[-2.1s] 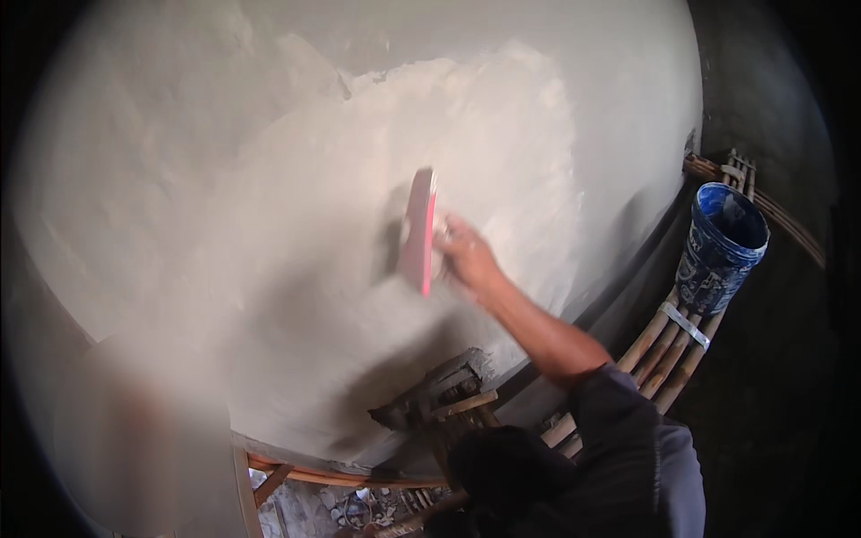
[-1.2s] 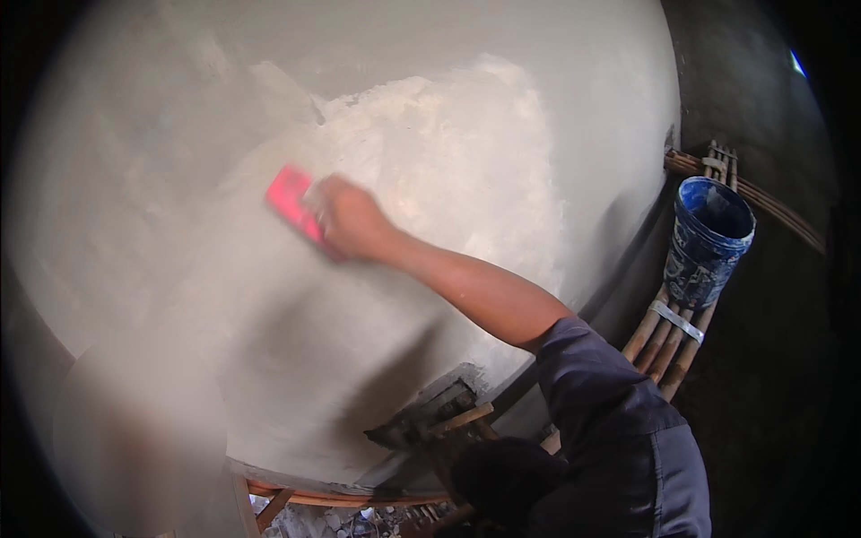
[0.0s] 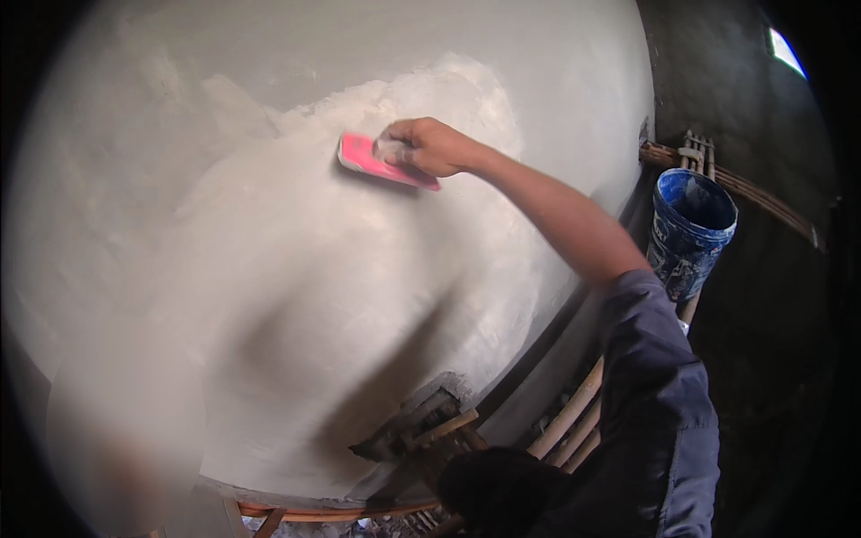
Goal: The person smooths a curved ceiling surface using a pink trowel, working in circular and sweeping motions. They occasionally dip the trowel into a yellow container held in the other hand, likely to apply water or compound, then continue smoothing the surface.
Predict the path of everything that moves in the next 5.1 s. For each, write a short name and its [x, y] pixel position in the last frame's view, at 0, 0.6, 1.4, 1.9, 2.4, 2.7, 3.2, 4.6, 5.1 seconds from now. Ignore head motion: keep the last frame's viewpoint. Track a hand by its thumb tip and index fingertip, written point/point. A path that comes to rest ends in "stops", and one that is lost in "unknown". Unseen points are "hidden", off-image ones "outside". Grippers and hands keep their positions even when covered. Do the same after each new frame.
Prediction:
pink plastering trowel: [385, 161] [402, 167] [364, 121] [324, 149] [321, 232] [362, 138] [226, 183] [369, 418] [365, 457]
left hand: [423, 497]/[411, 495] [426, 499]/[414, 497] [426, 501]/[416, 498] [423, 510]/[414, 508] [425, 529]/[415, 527] [426, 535]/[417, 533] [414, 523]/[408, 521] [413, 524]/[419, 523] outside
right hand: [392, 142]/[390, 129] [415, 147]/[407, 136] [380, 124]/[371, 109] [335, 147]/[345, 130] [350, 228]/[330, 214] [352, 147]/[363, 140] [248, 195]/[247, 186] [385, 411]/[373, 409] [368, 448]/[358, 441]

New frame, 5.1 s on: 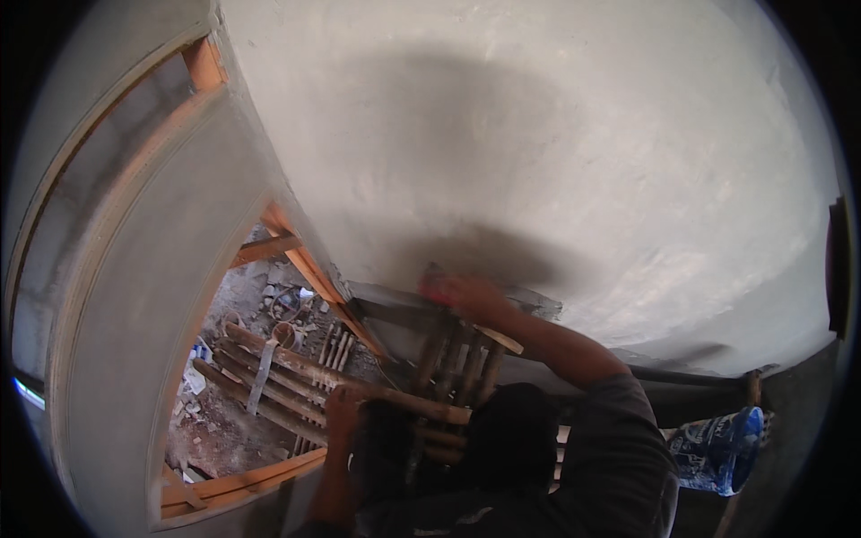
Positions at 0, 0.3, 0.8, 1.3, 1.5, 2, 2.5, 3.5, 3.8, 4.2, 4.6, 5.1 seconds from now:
pink plastering trowel: [439, 286] [433, 249] [428, 224] [419, 281] [408, 280] [301, 109] [381, 172] [514, 226] [321, 80] [445, 200] [240, 42] [353, 63]
left hand: [359, 385]/[360, 382] [377, 371]/[380, 370] [386, 367]/[394, 368] [418, 354]/[416, 344] [398, 307]/[395, 292] [286, 111]/[286, 105] [375, 179]/[368, 168] [485, 219]/[485, 196] [303, 68]/[303, 78] [441, 205]/[432, 184] [229, 30]/[223, 29] [347, 72]/[332, 60]
right hand: [452, 284]/[450, 269] [445, 259]/[441, 244] [436, 238]/[436, 229] [428, 288]/[419, 271] [421, 283]/[412, 265] [422, 309]/[415, 303] [410, 352]/[406, 350] [394, 362]/[393, 358] [407, 363]/[405, 362] [401, 360]/[399, 350] [407, 360]/[403, 355] [409, 356]/[405, 351]

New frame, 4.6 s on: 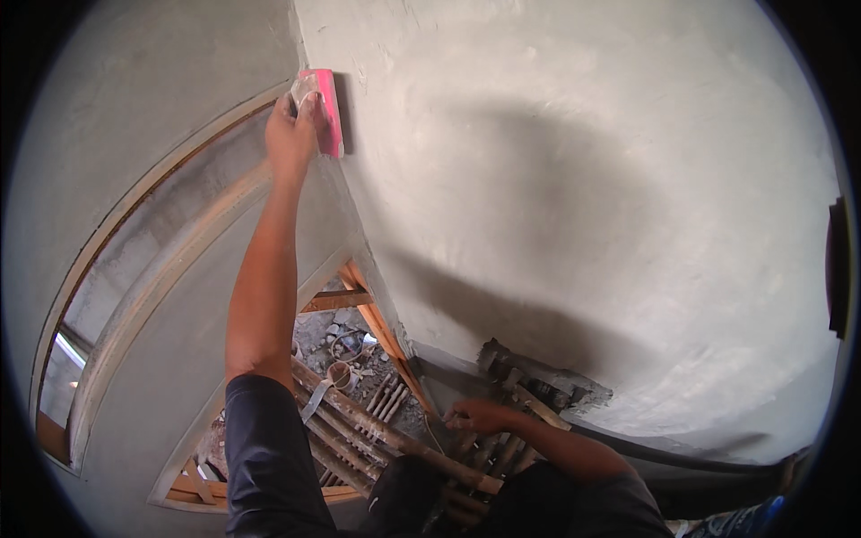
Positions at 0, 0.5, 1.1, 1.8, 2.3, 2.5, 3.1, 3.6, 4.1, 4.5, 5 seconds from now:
pink plastering trowel: [320, 110] [424, 146] [438, 119] [371, 122] [446, 141] [470, 138] [469, 227] [396, 240] [334, 97] [293, 7] [336, 147]
left hand: [309, 98]/[304, 95] [418, 156]/[405, 141] [436, 128]/[421, 117] [368, 112]/[363, 116] [446, 153]/[437, 148] [459, 142]/[449, 138] [467, 235]/[460, 231] [387, 246]/[382, 235] [317, 82]/[307, 80] outside [327, 138]/[318, 132]
right hand: [449, 426]/[447, 421] [452, 422]/[449, 417] [460, 413]/[454, 408] [450, 412]/[450, 407] [452, 410]/[451, 403] [452, 405]/[449, 399] [459, 411]/[458, 404] [470, 408]/[469, 401] [470, 409]/[467, 403] [473, 408]/[470, 402] [465, 414]/[462, 412]

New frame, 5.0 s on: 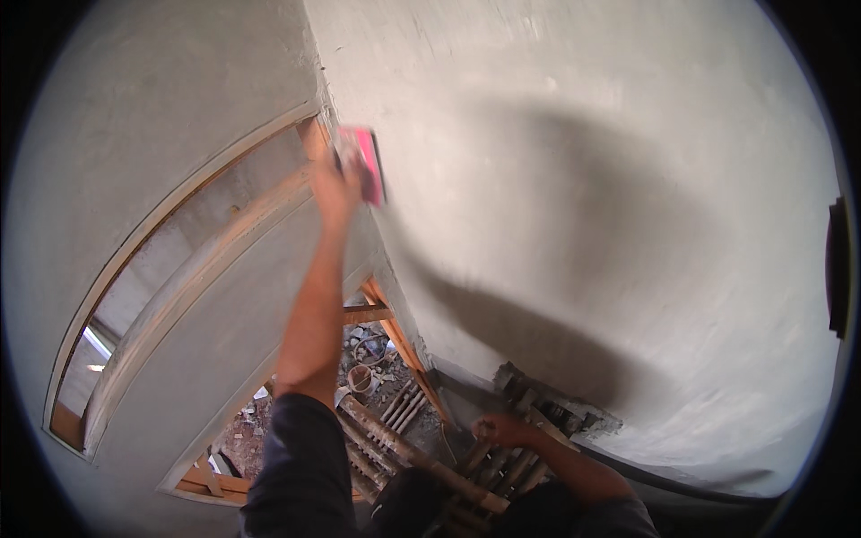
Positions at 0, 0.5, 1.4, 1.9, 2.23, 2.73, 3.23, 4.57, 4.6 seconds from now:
pink plastering trowel: [361, 164] [331, 93] [498, 210] [474, 194] [398, 187] [485, 310] [543, 322] hidden hidden
left hand: [351, 155]/[342, 148] [318, 86]/[312, 82] [482, 208]/[466, 188] [465, 204]/[449, 186] [395, 189]/[387, 187] [476, 320]/[467, 306] [508, 368]/[509, 338] [200, 243]/[194, 243] [203, 239]/[198, 243]
right hand: [475, 432]/[472, 429] [479, 427]/[479, 421] [478, 422]/[477, 417] [482, 418]/[482, 412] [485, 422]/[486, 415] [470, 416]/[472, 399] [543, 338]/[545, 313] unknown

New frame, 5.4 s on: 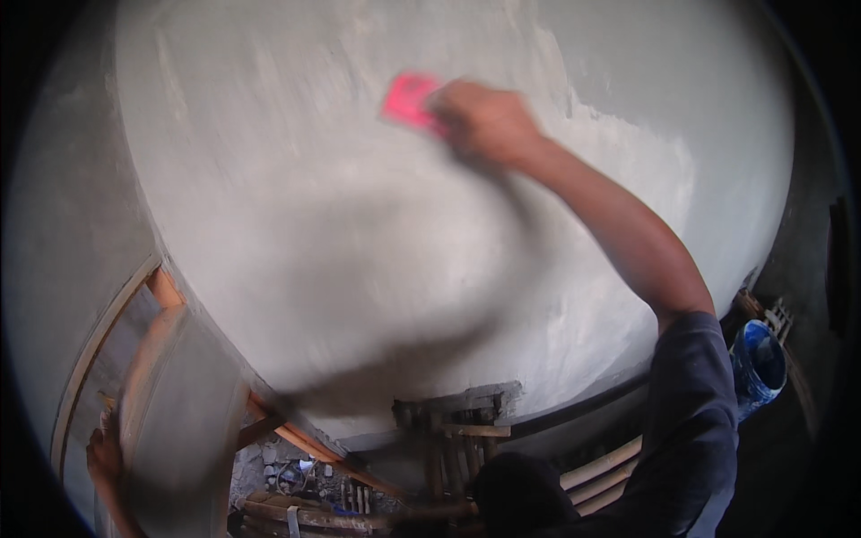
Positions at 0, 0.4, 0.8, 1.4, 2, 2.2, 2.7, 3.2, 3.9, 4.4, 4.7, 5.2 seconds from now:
pink plastering trowel: [420, 105] [431, 72] [477, 66] [552, 257] [520, 300] [510, 306] [387, 250] [265, 114] outside [132, 17] [178, 217] hidden
left hand: [109, 435]/[101, 420] [113, 439]/[112, 417] [131, 459]/[115, 435] [153, 492]/[132, 477] [162, 494]/[145, 492] [163, 492]/[147, 495] [329, 393]/[323, 387] [254, 108]/[256, 126] unknown
right hand: [443, 99]/[449, 92] [459, 58]/[460, 47] [503, 58]/[496, 43] [557, 255]/[562, 257] [527, 304]/[527, 299] [514, 308]/[512, 301] [399, 250]/[398, 247] [429, 38]/[406, 70] unknown

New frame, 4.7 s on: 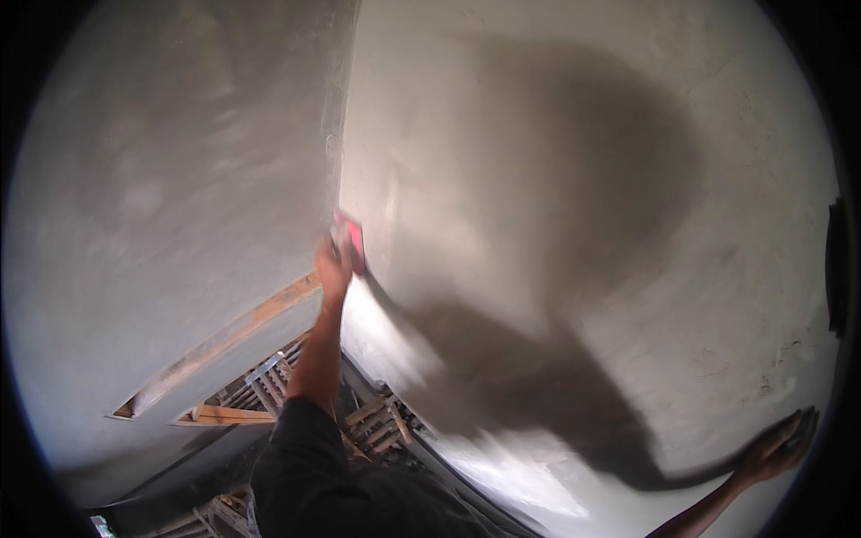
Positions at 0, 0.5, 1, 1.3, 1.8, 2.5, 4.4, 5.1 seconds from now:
pink plastering trowel: [351, 243] outside [379, 54] [442, 157] [390, 91] [383, 73] outside [328, 209]
left hand: [348, 240]/[339, 237] outside [394, 21]/[377, 21] [431, 122]/[418, 106] [397, 69]/[385, 74] [396, 46]/[377, 55] outside [318, 208]/[316, 197]

